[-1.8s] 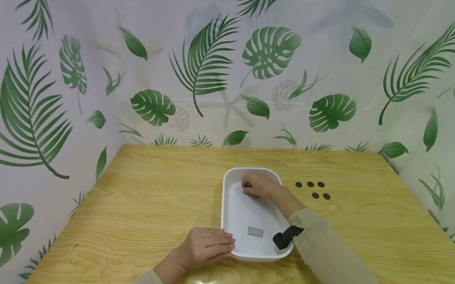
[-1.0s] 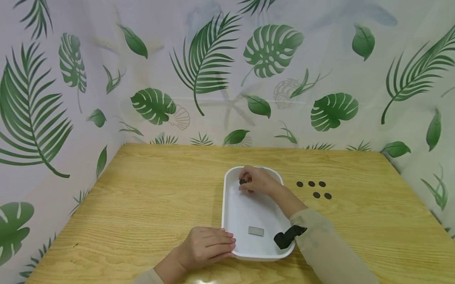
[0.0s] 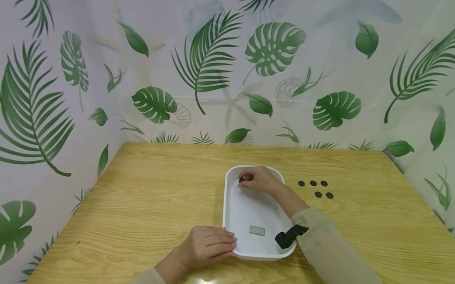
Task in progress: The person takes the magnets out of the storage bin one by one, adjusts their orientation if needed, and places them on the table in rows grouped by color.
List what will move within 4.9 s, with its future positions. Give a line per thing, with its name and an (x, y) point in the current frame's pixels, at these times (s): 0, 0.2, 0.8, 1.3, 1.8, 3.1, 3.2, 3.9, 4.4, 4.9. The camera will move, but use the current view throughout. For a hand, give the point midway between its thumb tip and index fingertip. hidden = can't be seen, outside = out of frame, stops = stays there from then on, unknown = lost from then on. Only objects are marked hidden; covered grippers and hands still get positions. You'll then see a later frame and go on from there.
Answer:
black round magnet: (242, 180) (242, 180) (240, 179) (240, 174) (247, 164) (256, 151) (257, 149) (275, 146) (290, 153) (303, 165)
right hand: (245, 179) (245, 179) (245, 178) (244, 173) (251, 162) (259, 151) (260, 150) (276, 147) (290, 152) (301, 164)

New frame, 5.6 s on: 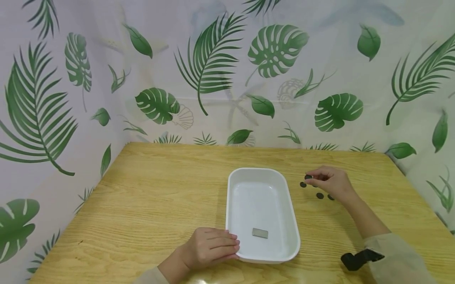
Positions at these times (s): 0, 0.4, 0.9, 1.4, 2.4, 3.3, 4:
black round magnet: (308, 177) (308, 186) (306, 192) stops
right hand: (306, 175) (306, 183) (304, 189) (304, 190) (306, 186) (309, 173) (294, 182)

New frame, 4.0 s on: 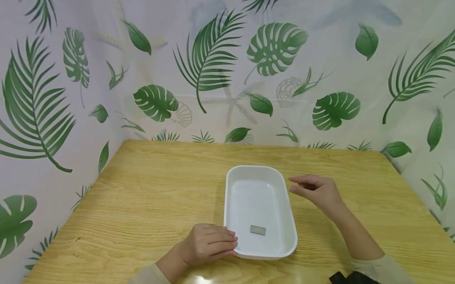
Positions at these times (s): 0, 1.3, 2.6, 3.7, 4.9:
silver rectangular magnet: (258, 230) (258, 230) (257, 232) (251, 217) (246, 212)
right hand: (292, 180) (259, 211) (264, 224) (256, 207) (254, 210)

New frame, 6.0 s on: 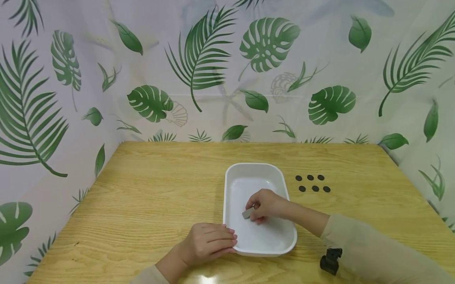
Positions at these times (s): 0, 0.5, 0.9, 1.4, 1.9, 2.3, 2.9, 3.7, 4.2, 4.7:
silver rectangular magnet: (249, 212) (249, 213) (249, 213) (247, 206) (250, 200) (259, 195) (277, 188) (298, 188) (310, 189) (317, 192)
right hand: (254, 209) (256, 210) (257, 209) (254, 204) (257, 199) (265, 194) (282, 189) (301, 187) (310, 188) (317, 190)

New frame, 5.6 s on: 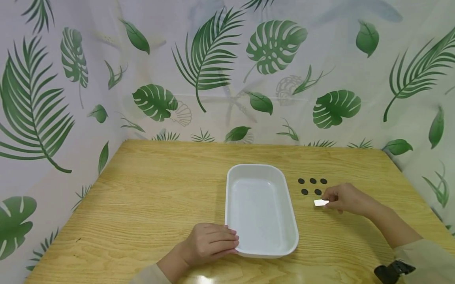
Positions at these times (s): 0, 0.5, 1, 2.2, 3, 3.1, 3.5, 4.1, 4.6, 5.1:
right hand: (321, 200) (321, 201) (321, 199) (322, 198) (323, 199) (323, 199) (322, 196) (317, 191) stops

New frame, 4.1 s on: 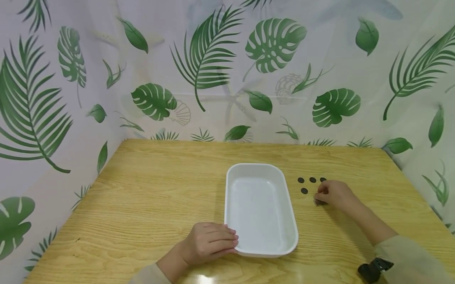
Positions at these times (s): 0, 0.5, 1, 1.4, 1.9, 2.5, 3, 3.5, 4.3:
silver rectangular magnet: (319, 202) (319, 202) (319, 201) (319, 200) (318, 203) (319, 207) (320, 210) (323, 214) (321, 215)
right hand: (317, 190) (317, 192) (315, 190) (314, 188) (313, 189) (316, 189) (319, 202) (321, 208) (322, 207)

